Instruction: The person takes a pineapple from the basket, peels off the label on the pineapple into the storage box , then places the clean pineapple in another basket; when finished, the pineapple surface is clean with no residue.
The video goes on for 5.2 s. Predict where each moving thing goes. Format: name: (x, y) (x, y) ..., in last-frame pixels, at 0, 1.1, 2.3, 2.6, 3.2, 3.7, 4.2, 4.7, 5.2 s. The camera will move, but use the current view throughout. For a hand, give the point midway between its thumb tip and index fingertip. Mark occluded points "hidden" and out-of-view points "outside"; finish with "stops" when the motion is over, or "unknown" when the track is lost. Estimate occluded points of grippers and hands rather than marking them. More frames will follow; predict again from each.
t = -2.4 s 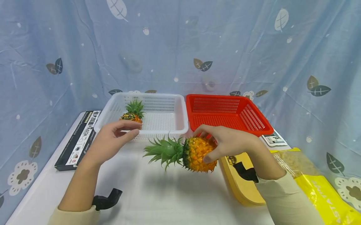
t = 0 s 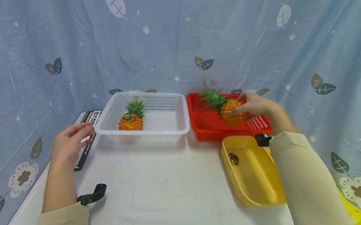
small orange pineapple: (230, 111) (237, 112) (237, 122) (235, 124) (232, 124) (232, 123) (232, 124) (233, 125) (236, 133)
right hand: (235, 107) (248, 110) (252, 119) (252, 120) (248, 124) (247, 123) (248, 121) (250, 120) (252, 116)

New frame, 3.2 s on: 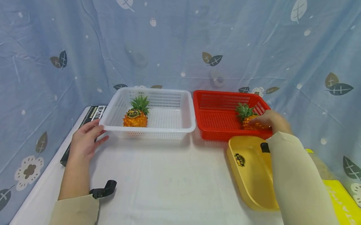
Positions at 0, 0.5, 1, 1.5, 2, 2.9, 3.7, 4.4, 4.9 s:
right hand: (257, 123) (256, 122) (257, 120) (259, 119) (261, 115) (254, 109) (233, 106) (220, 107) (205, 107)

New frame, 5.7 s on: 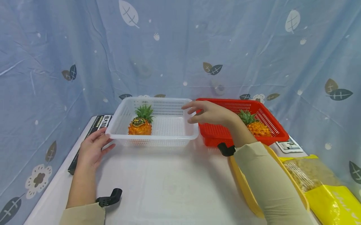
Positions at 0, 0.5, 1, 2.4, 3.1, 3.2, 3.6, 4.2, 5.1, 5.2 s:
right hand: (186, 116) (171, 114) (159, 112) (136, 123) (138, 129) stops

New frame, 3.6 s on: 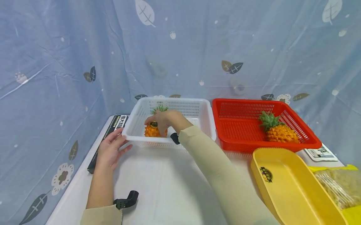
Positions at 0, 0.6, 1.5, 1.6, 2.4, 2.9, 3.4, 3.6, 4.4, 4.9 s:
small orange pineapple: (156, 127) (156, 127) (154, 125) (154, 125) (157, 122) (162, 115) (172, 115) (176, 117) (186, 134) (195, 146)
round black and gold label: (154, 124) (154, 123) (153, 120) (153, 120) (158, 113) (166, 106) (176, 105) (182, 107) (193, 122) (202, 135)
right hand: (154, 132) (155, 131) (153, 129) (153, 130) (157, 124) (164, 117) (174, 117) (179, 117) (189, 134) (197, 148)

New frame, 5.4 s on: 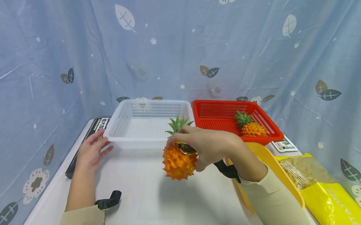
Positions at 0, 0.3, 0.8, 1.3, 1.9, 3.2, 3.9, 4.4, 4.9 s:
small orange pineapple: (180, 156) (182, 169) (184, 185) (185, 196) (184, 189) (182, 185) stops
round black and gold label: (187, 148) (189, 161) (191, 178) (188, 190) (187, 184) (183, 178) stops
left hand: (105, 133) (106, 132) (106, 132) (106, 132) (106, 132) (102, 125) (170, 156) (173, 160) (175, 175)
right hand: (183, 161) (186, 174) (187, 191) (187, 204) (187, 196) (182, 182) (176, 180) (180, 181) (184, 186)

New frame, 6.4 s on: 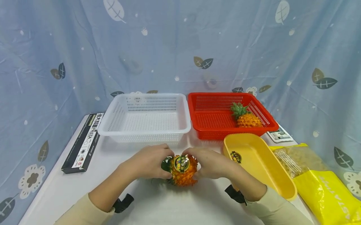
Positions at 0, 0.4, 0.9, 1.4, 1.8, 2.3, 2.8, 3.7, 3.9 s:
round black and gold label: (181, 164) (181, 165) (185, 162) (186, 160) (185, 160) (185, 159) (191, 155) (220, 158) (226, 159)
right hand: (189, 169) (188, 165) (187, 157) (187, 156) (189, 154) (189, 153) (194, 150) (223, 152) (229, 153)

